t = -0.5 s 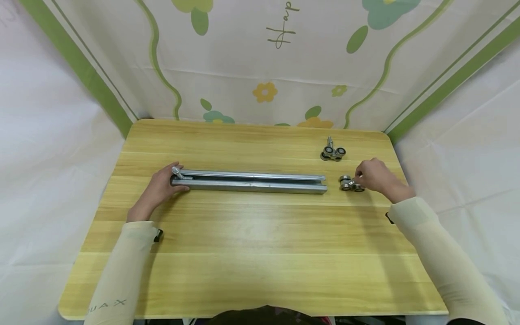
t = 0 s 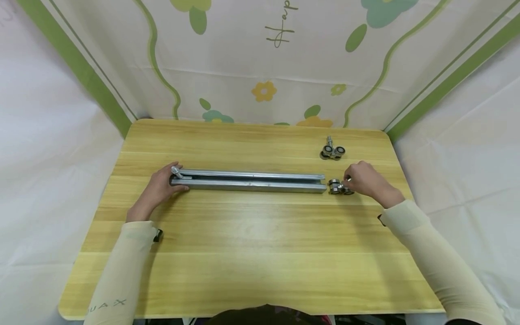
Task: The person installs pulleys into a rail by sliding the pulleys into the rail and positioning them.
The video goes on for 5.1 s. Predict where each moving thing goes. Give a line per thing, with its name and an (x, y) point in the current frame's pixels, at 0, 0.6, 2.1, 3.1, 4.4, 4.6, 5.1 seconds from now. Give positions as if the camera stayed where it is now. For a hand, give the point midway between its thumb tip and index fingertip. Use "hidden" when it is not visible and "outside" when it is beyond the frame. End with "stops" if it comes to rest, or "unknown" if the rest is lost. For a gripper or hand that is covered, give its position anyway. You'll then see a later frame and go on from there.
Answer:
metal four-wheel pulley: (340, 187) (336, 186) (334, 185) (330, 186) (324, 183) (323, 183) (320, 182)
right hand: (345, 185) (340, 183) (338, 181) (333, 181) (325, 179) (324, 179) (321, 179)

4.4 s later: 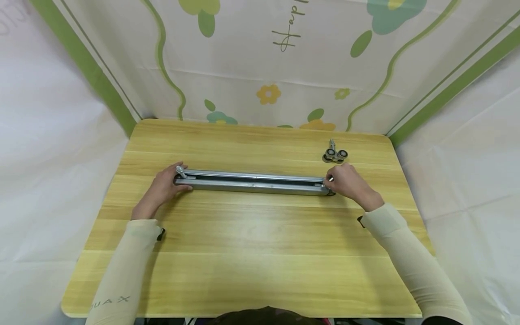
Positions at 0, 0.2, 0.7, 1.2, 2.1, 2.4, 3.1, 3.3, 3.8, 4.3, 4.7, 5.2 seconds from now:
metal four-wheel pulley: (327, 186) (326, 186) (322, 185) (317, 184) (310, 183) (308, 184) (306, 183) (304, 183) (299, 183) (292, 182) (286, 182) (278, 181)
right hand: (328, 182) (327, 182) (324, 182) (319, 182) (310, 182) (309, 182) (307, 182) (305, 181) (299, 182) (293, 182) (287, 182) (278, 182)

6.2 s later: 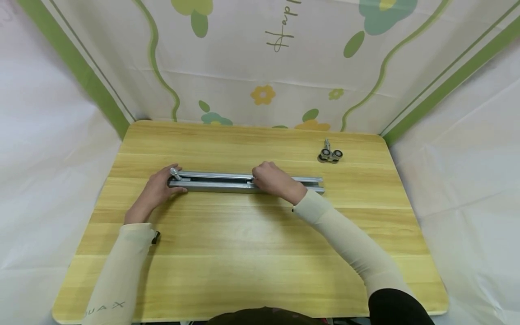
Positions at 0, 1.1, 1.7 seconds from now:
right hand: (255, 183) (249, 181) (301, 146)

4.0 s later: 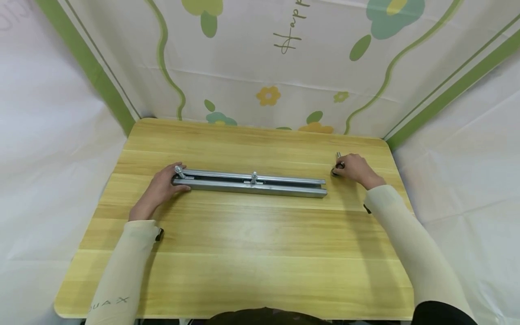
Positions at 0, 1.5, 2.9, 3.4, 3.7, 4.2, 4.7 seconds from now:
metal four-wheel pulley: (338, 167) (349, 174) (353, 184) (353, 186) stops
right hand: (337, 170) (348, 165) (359, 173) (360, 181) (358, 181) (358, 184) (356, 186)

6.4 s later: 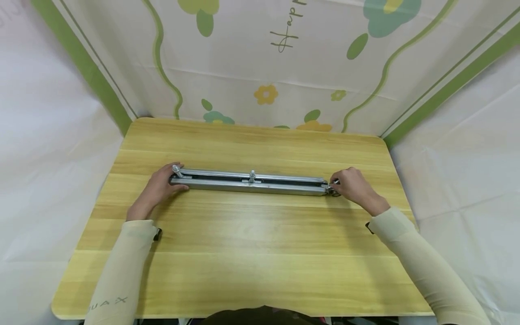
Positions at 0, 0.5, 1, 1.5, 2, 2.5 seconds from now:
metal four-wheel pulley: (331, 189) (326, 187) (320, 185) (314, 184) (311, 183) hidden
right hand: (332, 185) (325, 184) (318, 184) (313, 184) (310, 184) unknown

